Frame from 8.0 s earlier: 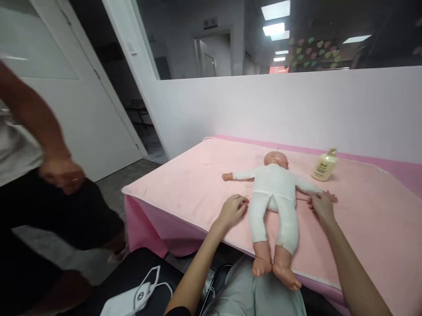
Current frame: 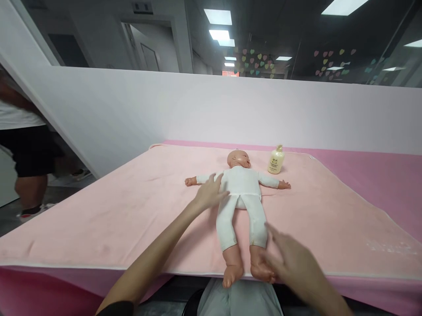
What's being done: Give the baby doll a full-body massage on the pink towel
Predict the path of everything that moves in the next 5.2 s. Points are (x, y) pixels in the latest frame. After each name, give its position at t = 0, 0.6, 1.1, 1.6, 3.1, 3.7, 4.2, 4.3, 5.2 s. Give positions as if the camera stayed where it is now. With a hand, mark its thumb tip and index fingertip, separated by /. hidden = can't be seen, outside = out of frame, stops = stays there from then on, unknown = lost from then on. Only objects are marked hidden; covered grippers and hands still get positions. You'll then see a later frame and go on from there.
baby doll with white cloth body: (241, 189) (241, 187) (241, 199) (240, 200) hidden (242, 200) stops
left hand: (231, 189)/(225, 173) (242, 158)/(228, 155) unknown

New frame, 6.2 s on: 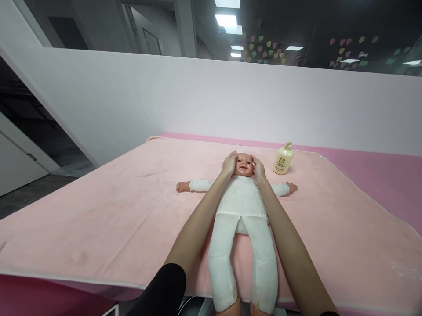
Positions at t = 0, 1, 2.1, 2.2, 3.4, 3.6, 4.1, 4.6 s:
right hand: (251, 160)/(250, 155) (252, 159)/(252, 154) (243, 175)/(250, 153) (244, 175)/(250, 153) (244, 174)/(253, 154) (243, 174)/(251, 153) (250, 172)/(249, 157) (249, 169)/(256, 150)

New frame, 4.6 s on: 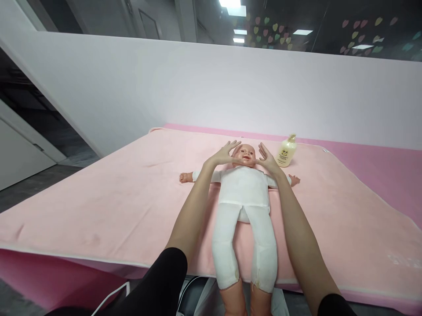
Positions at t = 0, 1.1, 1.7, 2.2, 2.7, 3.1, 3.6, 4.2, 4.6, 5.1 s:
left hand: (242, 162)/(242, 143) (244, 164)/(240, 142) (241, 165)/(241, 147) (226, 143)/(227, 135) (234, 173)/(240, 167) (237, 182)/(245, 179) (278, 143)/(281, 143) (277, 129)/(282, 130) (280, 125)/(284, 129) (227, 156)/(237, 154)
right hand: (251, 161)/(259, 143) (248, 164)/(253, 146) (249, 166)/(252, 147) (268, 150)/(268, 144) (256, 169)/(251, 168) (257, 177)/(253, 176) (295, 143)/(298, 126) (295, 141)/(287, 132) (293, 143)/(287, 133) (251, 185)/(240, 179)

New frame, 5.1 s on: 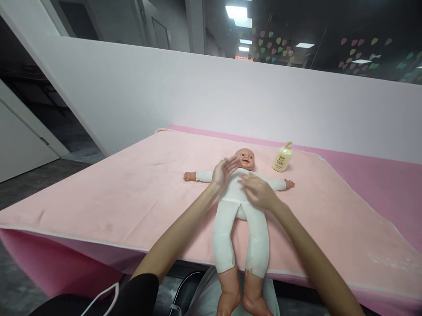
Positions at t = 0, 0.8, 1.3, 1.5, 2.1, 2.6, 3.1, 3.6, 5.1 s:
left hand: (228, 159)/(238, 158) (247, 204)/(257, 195) (246, 196)/(239, 179) (240, 192)/(230, 179) (229, 189)/(230, 180) (231, 190)/(232, 180) (232, 191)/(229, 178) (246, 211)/(259, 207) (236, 192)/(230, 180)
right hand: (249, 187)/(239, 181) (253, 190)/(247, 190) (251, 191)/(244, 192) (249, 191)/(242, 192) (233, 198)/(228, 188) (235, 192)/(238, 180) (248, 191)/(262, 189) (256, 187)/(257, 181) (257, 185)/(257, 177)

